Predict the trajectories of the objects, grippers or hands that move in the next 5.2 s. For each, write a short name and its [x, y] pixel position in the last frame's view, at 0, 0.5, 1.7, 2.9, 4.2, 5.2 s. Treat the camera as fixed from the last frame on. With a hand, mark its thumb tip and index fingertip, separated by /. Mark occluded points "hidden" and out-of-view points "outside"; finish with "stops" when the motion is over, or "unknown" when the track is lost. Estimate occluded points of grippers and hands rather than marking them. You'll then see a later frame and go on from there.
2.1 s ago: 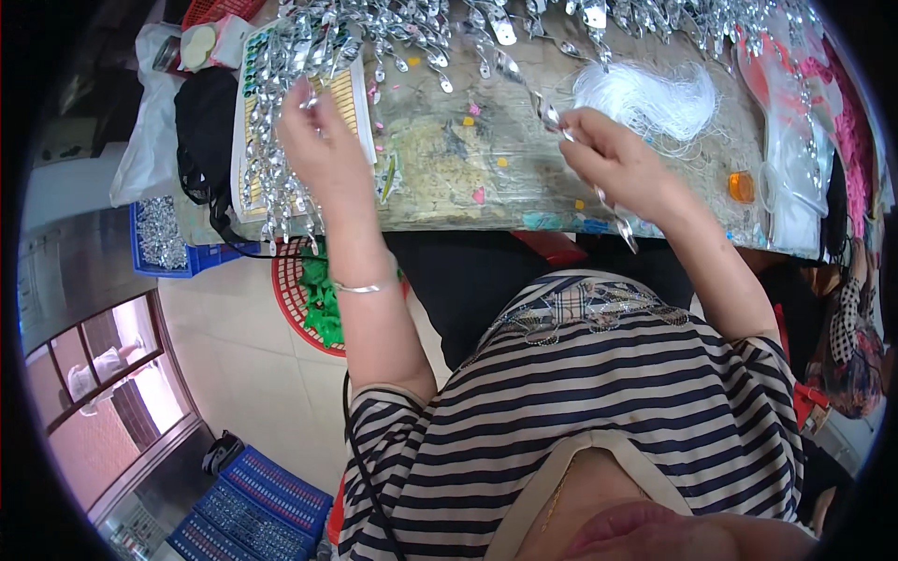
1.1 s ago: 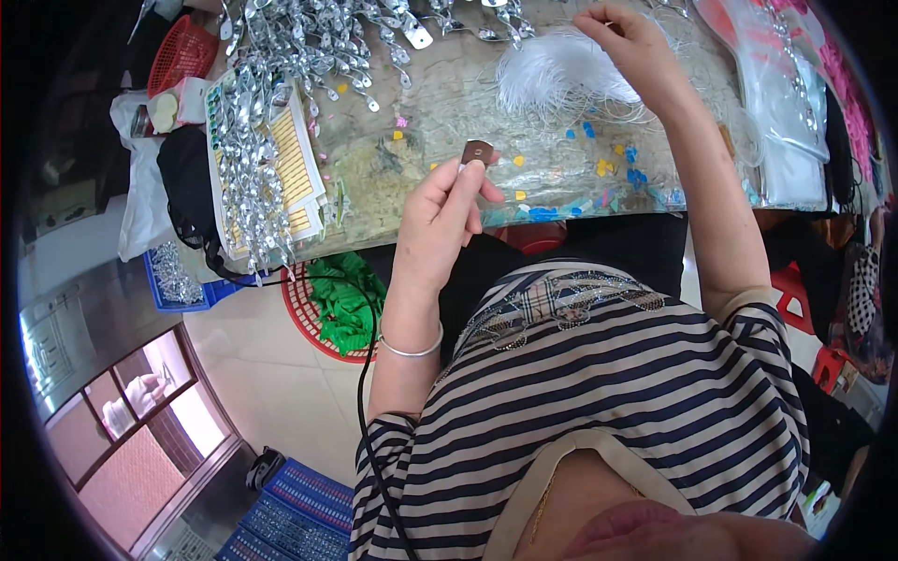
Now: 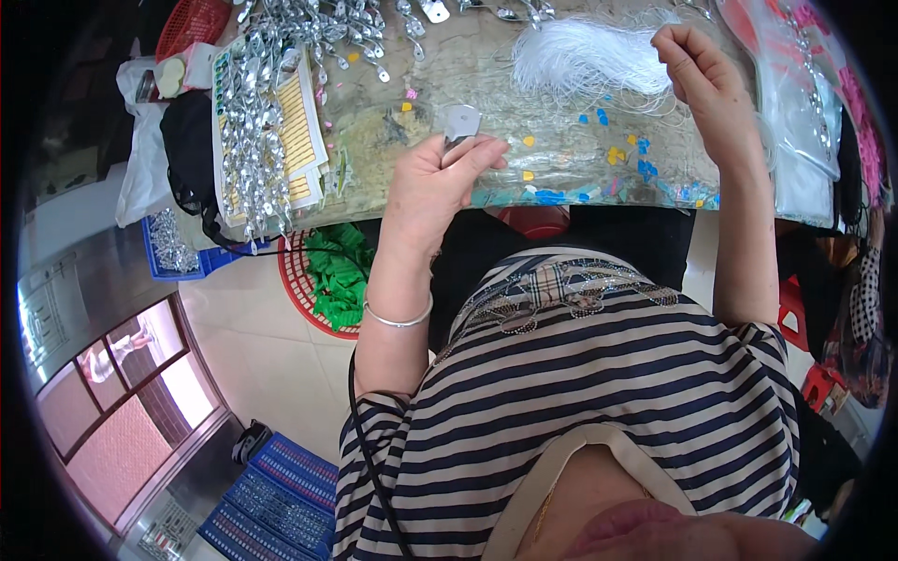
twisted silver foil strip: [459, 130] [491, 125] [514, 114] [392, 255] [475, 230] [392, 282]
single thin white string: [589, 95] [536, 147] [535, 117] [537, 133] [517, 193] [529, 162]
left hand: [498, 145]/[497, 143] [527, 143]/[521, 158] [518, 146]/[515, 106] [512, 192]/[522, 151] [469, 209]/[482, 205] [506, 183]/[519, 177]
right hand: [659, 49]/[650, 42] [545, 158]/[539, 142] [551, 118]/[546, 123] [545, 115]/[543, 117] [622, 132]/[620, 136] [554, 155]/[540, 146]

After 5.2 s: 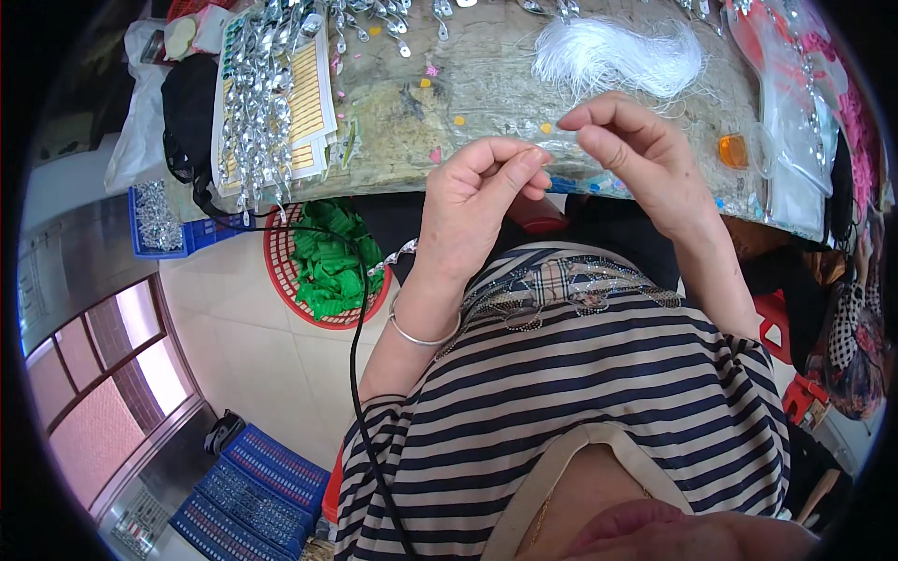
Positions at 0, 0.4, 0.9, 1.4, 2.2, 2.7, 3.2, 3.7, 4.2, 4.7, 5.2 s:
twisted silver foil strip: [404, 251] [407, 251] [407, 249] [412, 251] [405, 257] [396, 268] [408, 265] [411, 265] [394, 273] [406, 259] [406, 256]
single thin white string: [557, 140] [554, 145] [551, 147] [556, 155] [538, 144] [552, 141] [568, 137] [581, 154] [580, 141] [561, 144] [537, 153]
left hand: [533, 159]/[543, 155] [537, 162]/[546, 156] [526, 154]/[537, 151] [549, 173]/[557, 172] [537, 154]/[542, 141] [526, 141]/[534, 139] [550, 154]/[556, 144] [565, 170]/[570, 164] [537, 168]/[538, 153] [547, 165]/[550, 151] [531, 154]/[538, 149]
right hand: [584, 134]/[569, 126] [573, 133]/[556, 131] [570, 149]/[551, 121] [561, 137]/[547, 133] [556, 142]/[547, 133] [567, 125]/[551, 121] [599, 143]/[575, 125] [593, 166]/[578, 138] [618, 133]/[622, 130] [591, 149]/[586, 152] [558, 175]/[556, 163]

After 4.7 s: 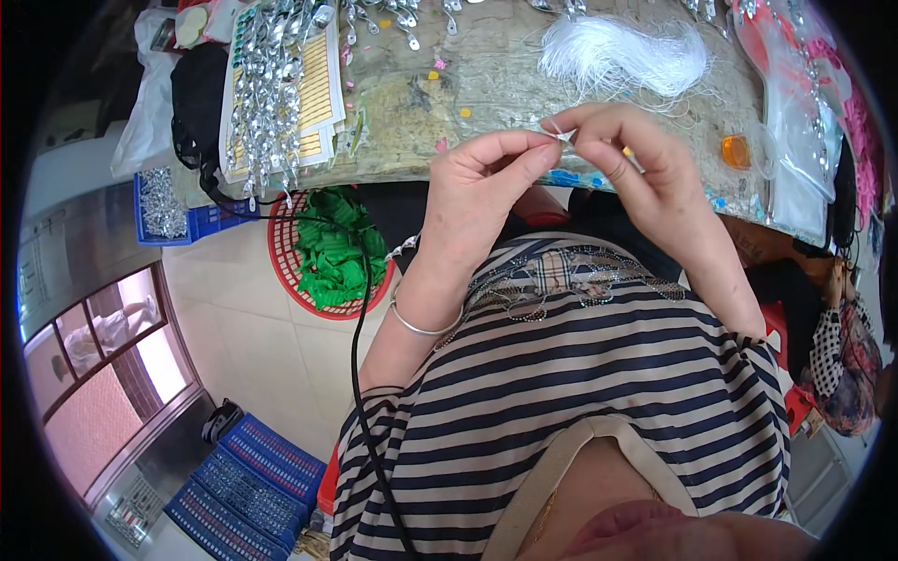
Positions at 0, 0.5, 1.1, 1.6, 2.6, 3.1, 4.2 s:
twisted silver foil strip: [408, 244] [409, 242] [410, 239] [408, 241] [408, 247] [404, 253] [504, 222]
single thin white string: [563, 136] [539, 145] [554, 145] [553, 141] [548, 146] hidden [566, 156]
left hand: [549, 156]/[552, 143] [533, 145]/[541, 141] [543, 162]/[540, 156] [540, 156]/[540, 152] [534, 153]/[538, 146] [538, 167]/[548, 166] [496, 224]/[510, 205]
right hand: [592, 141]/[586, 144] [560, 166]/[558, 155] [561, 138]/[566, 139] [578, 140]/[566, 132] [562, 150]/[561, 141] [554, 175]/[542, 152] [637, 86]/[635, 101]

